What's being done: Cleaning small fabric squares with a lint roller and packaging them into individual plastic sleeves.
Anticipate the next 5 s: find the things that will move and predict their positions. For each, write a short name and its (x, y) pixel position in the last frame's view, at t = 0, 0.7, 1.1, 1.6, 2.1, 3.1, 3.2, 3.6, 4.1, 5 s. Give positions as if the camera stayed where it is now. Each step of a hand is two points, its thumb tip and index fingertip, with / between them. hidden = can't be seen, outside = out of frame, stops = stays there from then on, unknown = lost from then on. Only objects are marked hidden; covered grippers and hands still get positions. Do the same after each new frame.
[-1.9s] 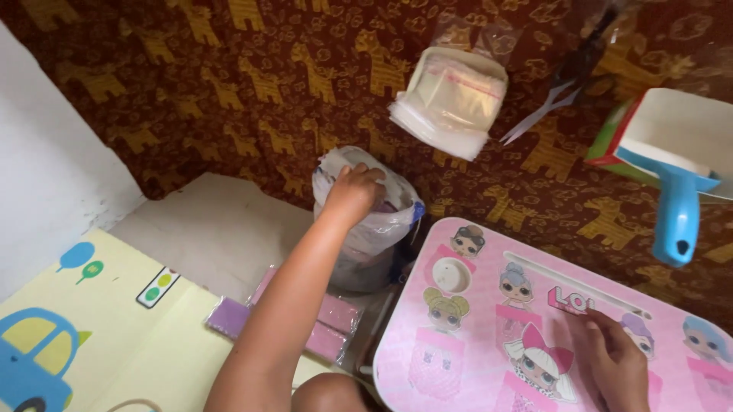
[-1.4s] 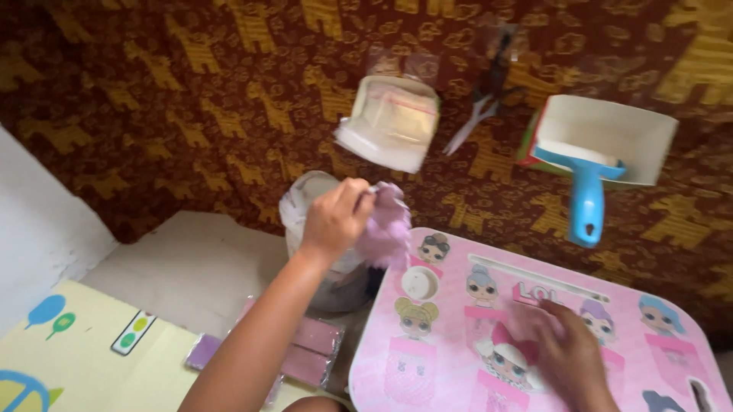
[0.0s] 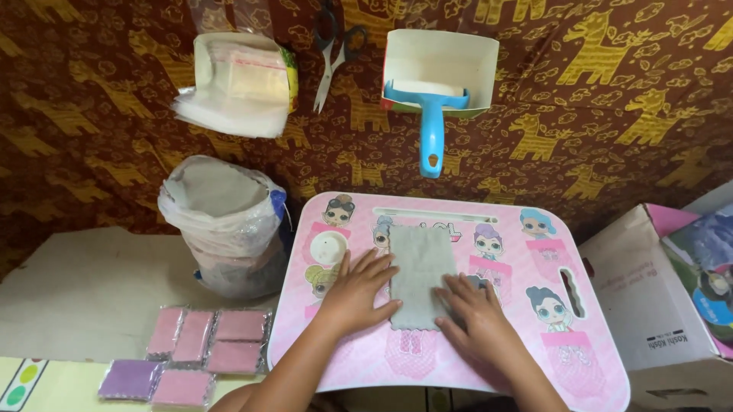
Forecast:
blue lint roller: (432, 111) (432, 111) (433, 96) (492, 196) (448, 242) (469, 306) (476, 327) (474, 282) (419, 244) (435, 288)
left hand: (401, 303)/(399, 268) (404, 316)/(403, 272) (403, 313)/(404, 273) (403, 317)/(403, 271) (406, 315)/(405, 268) (404, 312)/(402, 269) (405, 312)/(403, 269) (406, 311)/(393, 255) (403, 312)/(386, 243) (383, 278)/(393, 255)
right hand: (437, 321)/(434, 287) (463, 163)/(454, 152) (422, 130)/(443, 105) (492, 241)/(520, 196) (453, 272)/(452, 244) (478, 350)/(474, 307) (492, 375)/(485, 330) (507, 310)/(487, 284) (450, 260)/(426, 244) (477, 296)/(445, 288)

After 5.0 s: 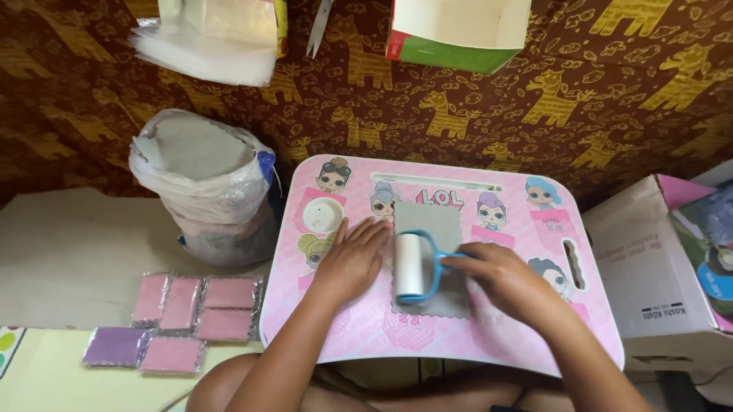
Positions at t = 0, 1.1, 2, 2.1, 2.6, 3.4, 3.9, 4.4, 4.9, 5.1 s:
blue lint roller: (433, 262) (421, 286) (433, 285) (472, 294) (438, 255) (459, 242) (427, 221) (485, 250) (454, 227) (486, 259)
left hand: (379, 251)/(390, 227) (380, 254)/(395, 238) (377, 255)/(391, 240) (377, 255)/(391, 240) (399, 298)/(386, 213) (398, 280)/(382, 217) (400, 279)/(382, 214) (399, 277)/(394, 234) stops
right hand: (477, 271)/(445, 262) (468, 298)/(430, 291) (474, 296)/(448, 291) (513, 307)/(483, 298) (474, 274)/(448, 255) (492, 260)/(470, 242) (458, 243)/(436, 222) (516, 277)/(496, 247) (482, 251)/(463, 226) (525, 285)/(498, 258)

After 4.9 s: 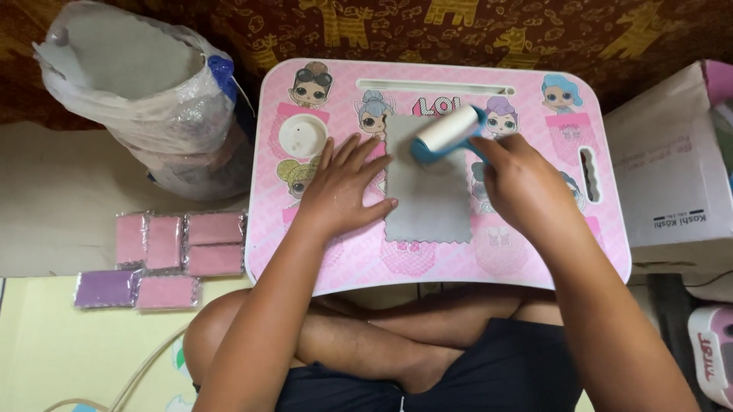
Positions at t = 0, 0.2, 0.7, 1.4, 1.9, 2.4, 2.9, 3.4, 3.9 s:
blue lint roller: (460, 141) (498, 177) (448, 211) (456, 216) (481, 225) (412, 136) (475, 199) (526, 129) (524, 136)
left hand: (394, 203)/(393, 158) (395, 204)/(392, 158) (391, 187)/(390, 158) (381, 175)/(389, 161) (381, 176)/(388, 163) (388, 201)/(369, 132) (388, 203)/(385, 158) (386, 204)/(383, 159) (390, 220)/(389, 203)
right hand: (493, 168)/(471, 140) (540, 203)/(511, 175) (493, 226)/(459, 215) (502, 229)/(466, 221) (531, 244)/(492, 225) (434, 166)/(419, 137) (506, 229)/(487, 202) (523, 174)/(536, 138) (480, 222)/(483, 194)

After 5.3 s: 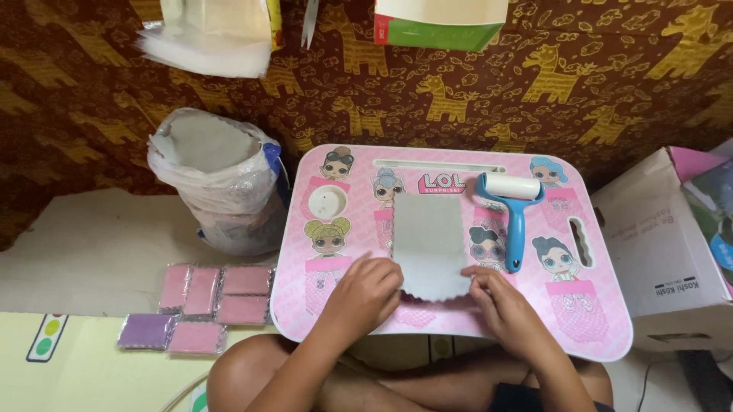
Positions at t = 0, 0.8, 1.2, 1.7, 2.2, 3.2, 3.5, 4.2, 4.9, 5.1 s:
purple and gray fabric cloth: (431, 246) (421, 242) (416, 228) (414, 223) (400, 233) stops
blue lint roller: (515, 205) (515, 205) (515, 205) (515, 205) (507, 197) (450, 240) (421, 236) (443, 240) (413, 238) (451, 244)
left hand: (395, 290)/(396, 287) (384, 234)/(389, 228) (384, 222)/(386, 223) (382, 221)/(388, 218) (372, 229)/(389, 223) (368, 226)/(386, 223) (363, 221)/(383, 215) (381, 230)/(387, 217) (370, 219)/(382, 209) (385, 233)/(387, 218)
right hand: (477, 289)/(477, 301) (456, 228)/(453, 218) (455, 225)/(451, 212) (452, 223)/(449, 219) (515, 221)/(523, 198) (482, 252)/(461, 244) (451, 248)/(433, 242) (473, 255)/(452, 246) (446, 252)/(421, 240) (486, 259)/(463, 248)

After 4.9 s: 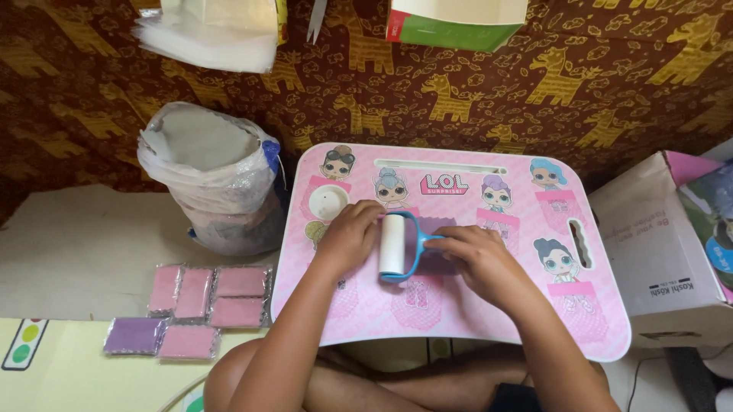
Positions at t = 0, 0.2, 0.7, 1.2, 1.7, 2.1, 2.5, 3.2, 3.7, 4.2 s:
purple and gray fabric cloth: (427, 246) (427, 246) (427, 246) (427, 246) (427, 246) (427, 246) (429, 248) (441, 263) (439, 237) (422, 241)
blue lint roller: (417, 243) (455, 249) (449, 246) (497, 205) (509, 201) (513, 200) (513, 200) (513, 200) (513, 200) (502, 197)
left hand: (373, 223)/(385, 213) (388, 238)/(389, 222) (379, 233)/(387, 223) (379, 234)/(388, 224) (380, 236)/(388, 224) (389, 253)/(388, 239) (377, 271)/(379, 273) (415, 310)/(408, 253) (403, 234)/(389, 205) (392, 253)/(392, 239)
right hand: (450, 257)/(425, 245) (490, 265)/(468, 253) (481, 263)/(458, 255) (512, 237)/(508, 209) (506, 233)/(513, 205) (449, 280)/(448, 256) (445, 282)/(448, 266) (476, 269)/(463, 255) (466, 230)/(477, 203) (520, 227)/(523, 202)

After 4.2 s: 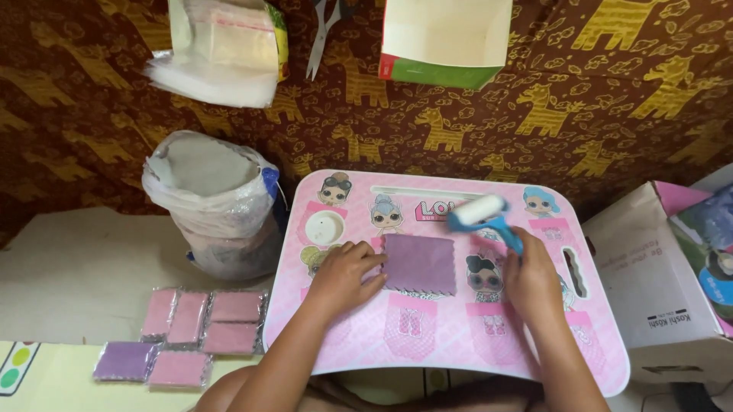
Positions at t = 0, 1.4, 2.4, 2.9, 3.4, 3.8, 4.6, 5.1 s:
blue lint roller: (493, 223) (445, 252) (472, 260) (412, 250) (480, 259) (497, 229) stops
left hand: (384, 278)/(384, 263) (378, 276)/(382, 262) (371, 265)/(384, 258) (364, 259)/(371, 246) (373, 269)/(384, 257) (372, 271)/(384, 253) (380, 257)/(390, 235) (387, 310)/(385, 305)
right hand: (511, 253)/(513, 229) (485, 264)/(461, 253) (522, 274)/(491, 259) (452, 262)/(426, 252) (519, 283)/(497, 261) (505, 263)/(508, 239) (433, 319)/(425, 301) (444, 293)/(435, 277)

